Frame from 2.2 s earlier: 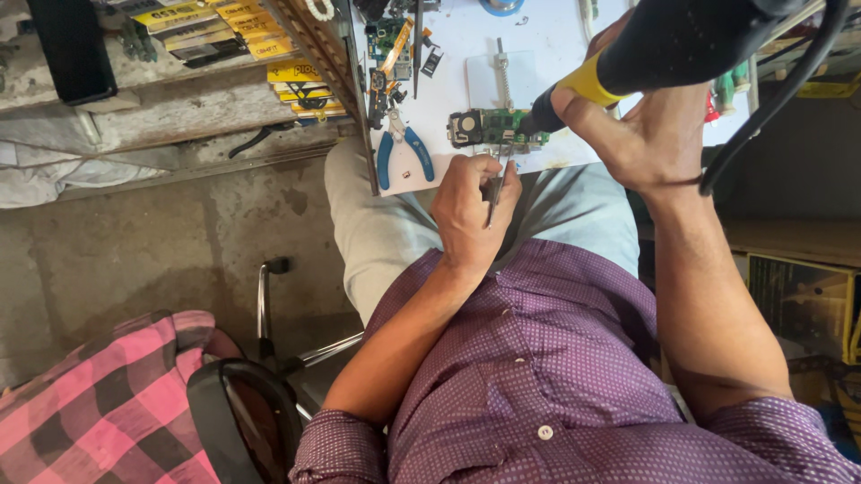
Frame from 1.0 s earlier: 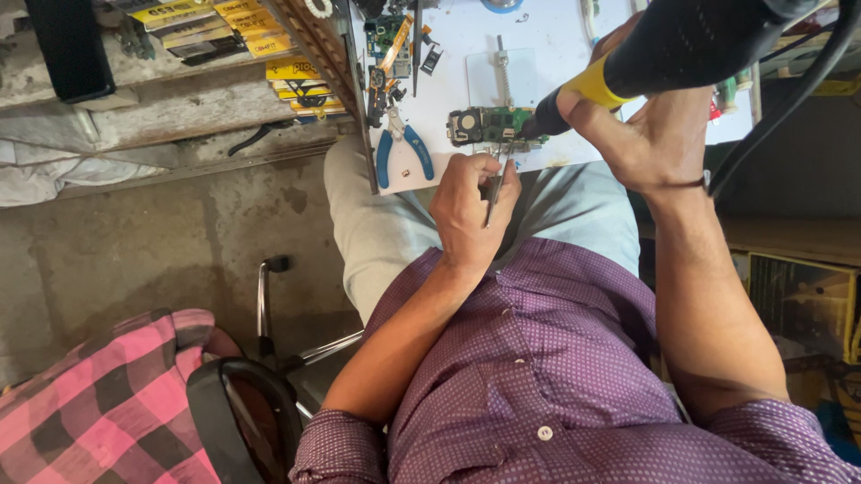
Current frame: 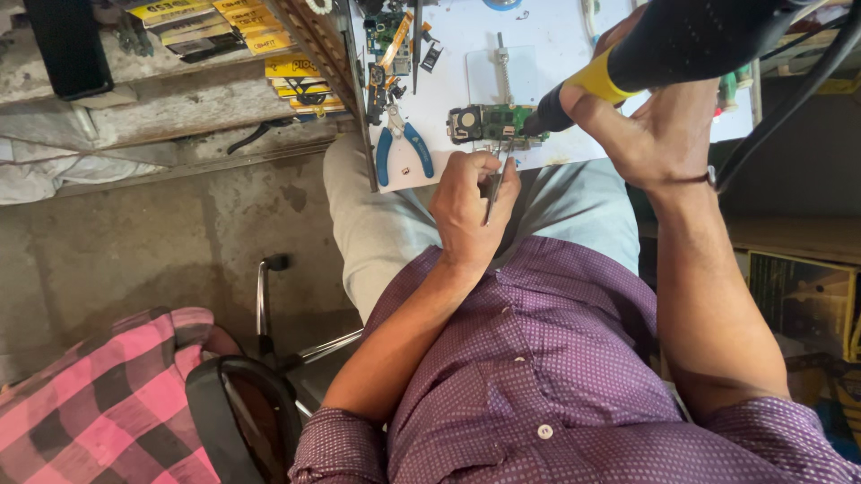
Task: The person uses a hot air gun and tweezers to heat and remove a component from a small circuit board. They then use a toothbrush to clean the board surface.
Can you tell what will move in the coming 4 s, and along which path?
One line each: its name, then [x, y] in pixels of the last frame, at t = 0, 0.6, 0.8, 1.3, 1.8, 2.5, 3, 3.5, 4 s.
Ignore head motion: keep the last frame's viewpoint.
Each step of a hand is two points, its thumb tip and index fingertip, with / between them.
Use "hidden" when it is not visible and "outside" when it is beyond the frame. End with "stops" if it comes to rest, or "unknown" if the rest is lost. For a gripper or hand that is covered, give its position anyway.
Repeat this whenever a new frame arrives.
black and yellow hot air gun: [638, 62] [603, 44] [597, 44] [590, 45] [586, 46] [583, 42] stops
right hand: [573, 101]/[608, 75] [543, 90]/[576, 59] [542, 89]/[573, 62] [537, 90]/[568, 64] [536, 92]/[568, 64] [534, 89]/[562, 55] [542, 91]/[570, 54] [539, 87]/[567, 52] [534, 88]/[565, 51]

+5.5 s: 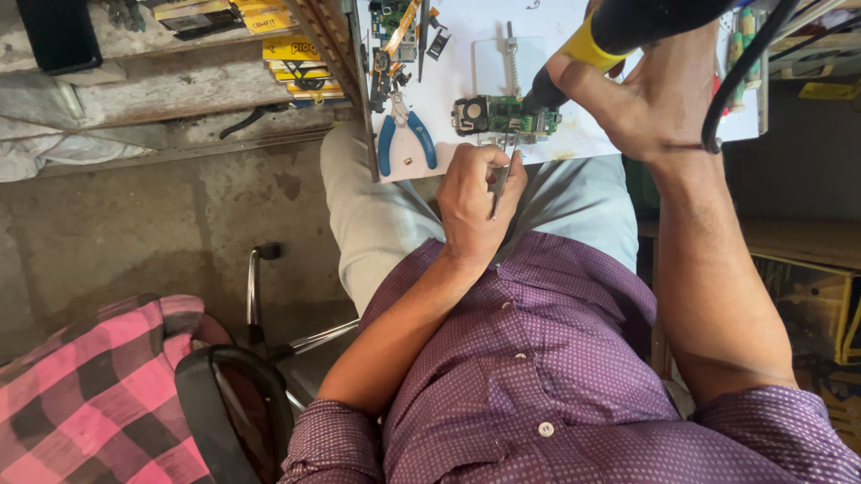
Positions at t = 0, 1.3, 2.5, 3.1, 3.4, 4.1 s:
black and yellow hot air gun: [620, 27] [626, 30] [657, 33] [656, 29] [654, 28] [662, 28]
right hand: [571, 76]/[603, 50] [575, 76]/[605, 54] [601, 78]/[629, 58] [598, 66]/[635, 34] [599, 69]/[633, 46] [603, 68]/[634, 44]

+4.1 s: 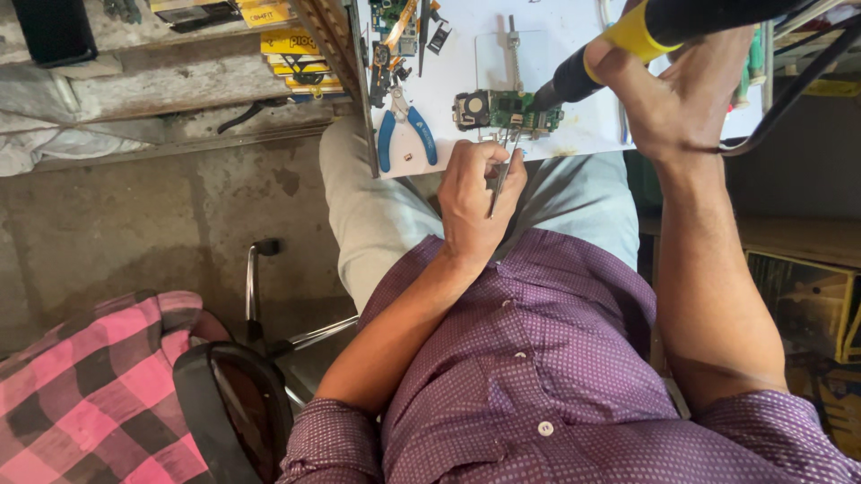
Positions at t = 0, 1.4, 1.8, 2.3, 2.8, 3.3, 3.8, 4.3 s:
right hand: [605, 63]/[637, 38] [600, 64]/[624, 41] [599, 66]/[620, 48] stops

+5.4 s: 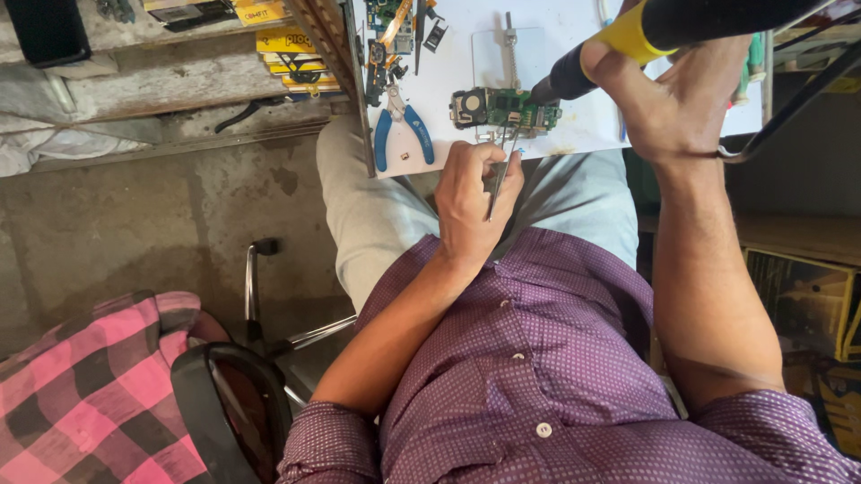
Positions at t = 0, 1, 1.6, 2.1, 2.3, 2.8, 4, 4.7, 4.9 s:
metal tweezers: [500, 172] [503, 170] [501, 170] [498, 172] [498, 171] [496, 172] [410, 115] [464, 93] [466, 94]
left hand: [519, 158]/[498, 155] [520, 159]/[500, 153] [518, 159]/[498, 154] [516, 158]/[498, 154] [515, 159]/[497, 155] [515, 158]/[497, 156] [374, 109]/[396, 108] [486, 104]/[472, 89] [487, 104]/[471, 89]
right hand: [600, 65]/[632, 34] [592, 68]/[620, 51] [594, 71]/[620, 56] [595, 70]/[618, 50] stops

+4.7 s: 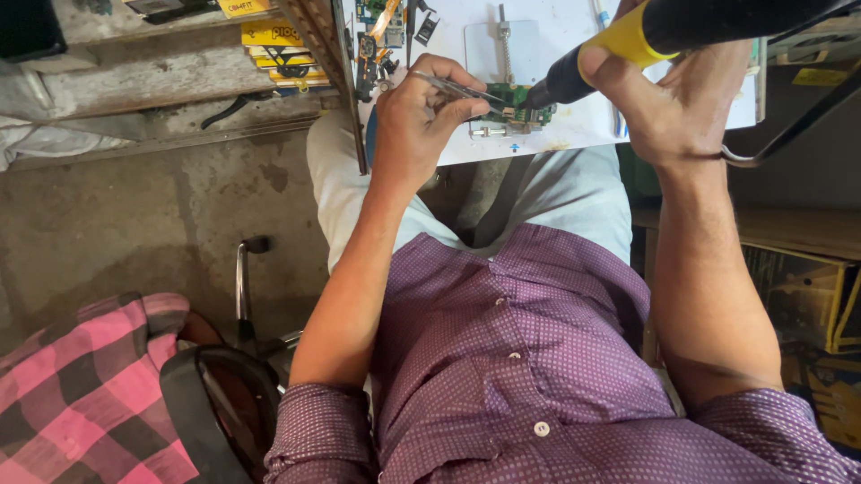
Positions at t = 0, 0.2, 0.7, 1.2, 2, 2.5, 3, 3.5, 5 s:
black and yellow hot air gun: [665, 30] [660, 33] [655, 34] [650, 34] [652, 33] [657, 35] [660, 37] [679, 34] [712, 36]
metal tweezers: [457, 87] [458, 88] [457, 86] [457, 86] [457, 87] [456, 87] [454, 85] [449, 83] [447, 121]
small metal board component: [509, 112] [509, 112] [509, 112] [509, 112] [509, 112] [508, 108] [508, 107] [509, 105] [454, 67]
left hand: [479, 99]/[465, 84] [481, 99]/[464, 83] [479, 96]/[463, 80] [484, 95]/[466, 82] [482, 94]/[462, 79] [482, 93]/[461, 79] [480, 91]/[459, 76] [479, 85]/[455, 70] [476, 118]/[460, 111]
right hand: [587, 57]/[621, 36] [585, 62]/[618, 39] [591, 69]/[616, 49] [588, 73]/[612, 52] [588, 70]/[614, 46] [589, 67]/[618, 45] [592, 70]/[620, 49] [599, 50]/[633, 35] [637, 65]/[703, 25]

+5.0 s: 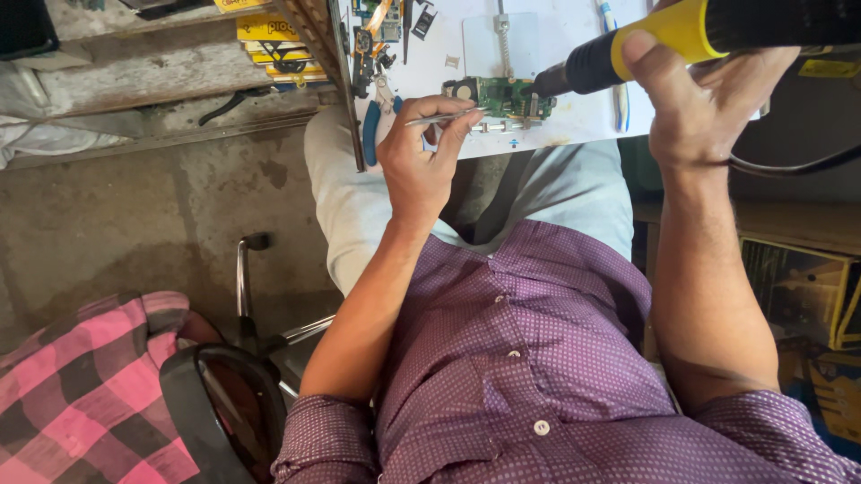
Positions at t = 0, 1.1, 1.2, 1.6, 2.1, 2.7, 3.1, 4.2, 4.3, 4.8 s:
black and yellow hot air gun: [716, 27] [691, 36] [688, 38] [689, 37] [677, 43] [668, 49] [664, 50] [651, 38] stops
metal tweezers: [445, 117] [455, 123] [455, 125] [457, 127] stops
left hand: [474, 113]/[458, 107] [482, 118]/[465, 111] [484, 117]/[467, 113] [485, 120]/[464, 116] [486, 120]/[468, 119] stops
right hand: [638, 58]/[706, 16] [606, 57]/[651, 34] [606, 58]/[654, 30] [608, 60]/[651, 34] [597, 68]/[632, 43] [583, 76]/[637, 37] [579, 80]/[635, 37] [575, 79]/[603, 54] stops

